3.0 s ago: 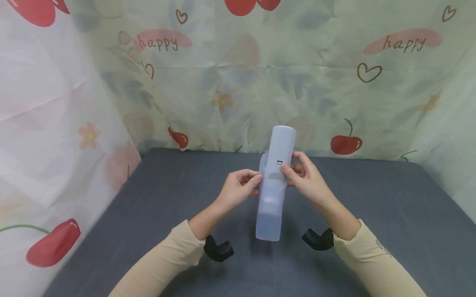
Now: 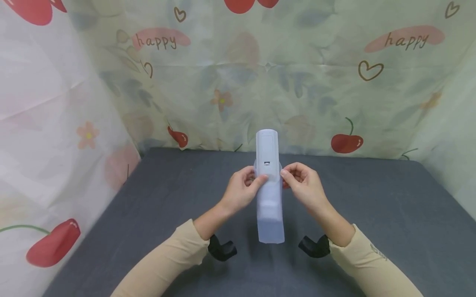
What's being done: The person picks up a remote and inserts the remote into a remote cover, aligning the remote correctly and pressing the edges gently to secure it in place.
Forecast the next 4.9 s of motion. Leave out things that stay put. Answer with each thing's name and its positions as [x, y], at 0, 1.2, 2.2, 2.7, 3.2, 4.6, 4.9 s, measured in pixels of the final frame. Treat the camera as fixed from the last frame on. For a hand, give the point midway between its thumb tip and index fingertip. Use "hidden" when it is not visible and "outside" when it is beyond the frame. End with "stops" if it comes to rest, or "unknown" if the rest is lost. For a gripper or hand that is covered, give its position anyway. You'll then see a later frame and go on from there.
white remote control: [269, 172] [280, 169] [273, 179] [273, 180] [272, 179] stops
right hand: [279, 172] [285, 156] [275, 162] [275, 164] [277, 162] [281, 171] [279, 169]

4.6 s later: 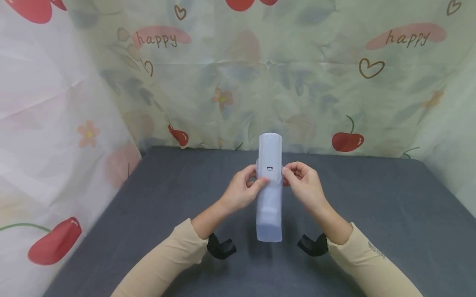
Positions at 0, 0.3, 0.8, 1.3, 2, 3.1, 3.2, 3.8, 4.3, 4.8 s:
white remote control: [269, 178] [269, 176] [277, 173] [277, 176] [273, 183] [278, 185] [270, 196] [266, 193] [270, 195] [267, 199]
translucent silicone remote cover: [269, 201] [268, 198] [272, 194] [273, 197] [270, 203] [270, 178] [268, 182] [266, 182] [270, 185] [267, 189]
right hand: [281, 170] [279, 168] [282, 158] [282, 159] [275, 165] [277, 183] [275, 192] [279, 175] [277, 175] [280, 178]

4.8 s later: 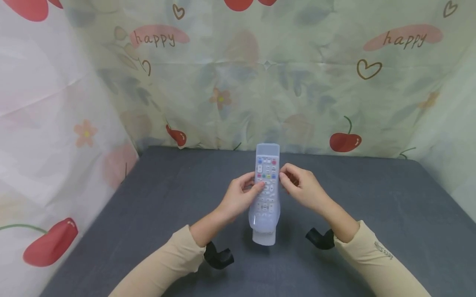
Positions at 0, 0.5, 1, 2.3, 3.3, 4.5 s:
left hand: [263, 177] [261, 174] [259, 174] [254, 168] [255, 174] [259, 172]
right hand: [278, 178] [282, 182] [277, 182] [268, 179] [271, 178] [267, 182]

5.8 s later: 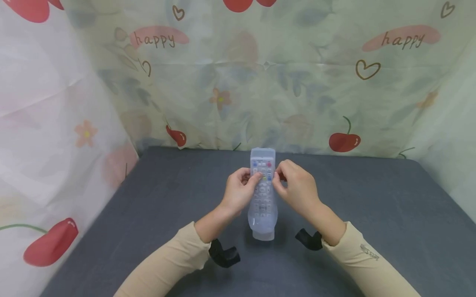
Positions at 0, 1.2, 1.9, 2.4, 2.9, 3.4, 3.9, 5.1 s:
translucent silicone remote cover: [263, 191] [262, 188] [266, 183] [266, 187] [269, 183] [269, 186] stops
right hand: [276, 177] [266, 180] [271, 177] [271, 178] [274, 174] [273, 176] [270, 178] [276, 171]

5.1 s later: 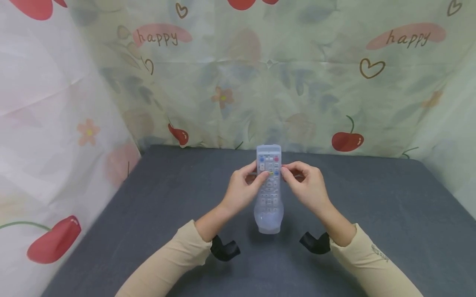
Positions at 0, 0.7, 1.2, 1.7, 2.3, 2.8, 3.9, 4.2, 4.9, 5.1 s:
left hand: [267, 166] [263, 165] [262, 165] [261, 161] [258, 163] [258, 167] [257, 173] [260, 169] [264, 169] [263, 166]
right hand: [279, 170] [278, 175] [279, 180] [268, 178] [275, 176] [274, 176] [274, 175] [274, 177] [274, 178] [276, 173]

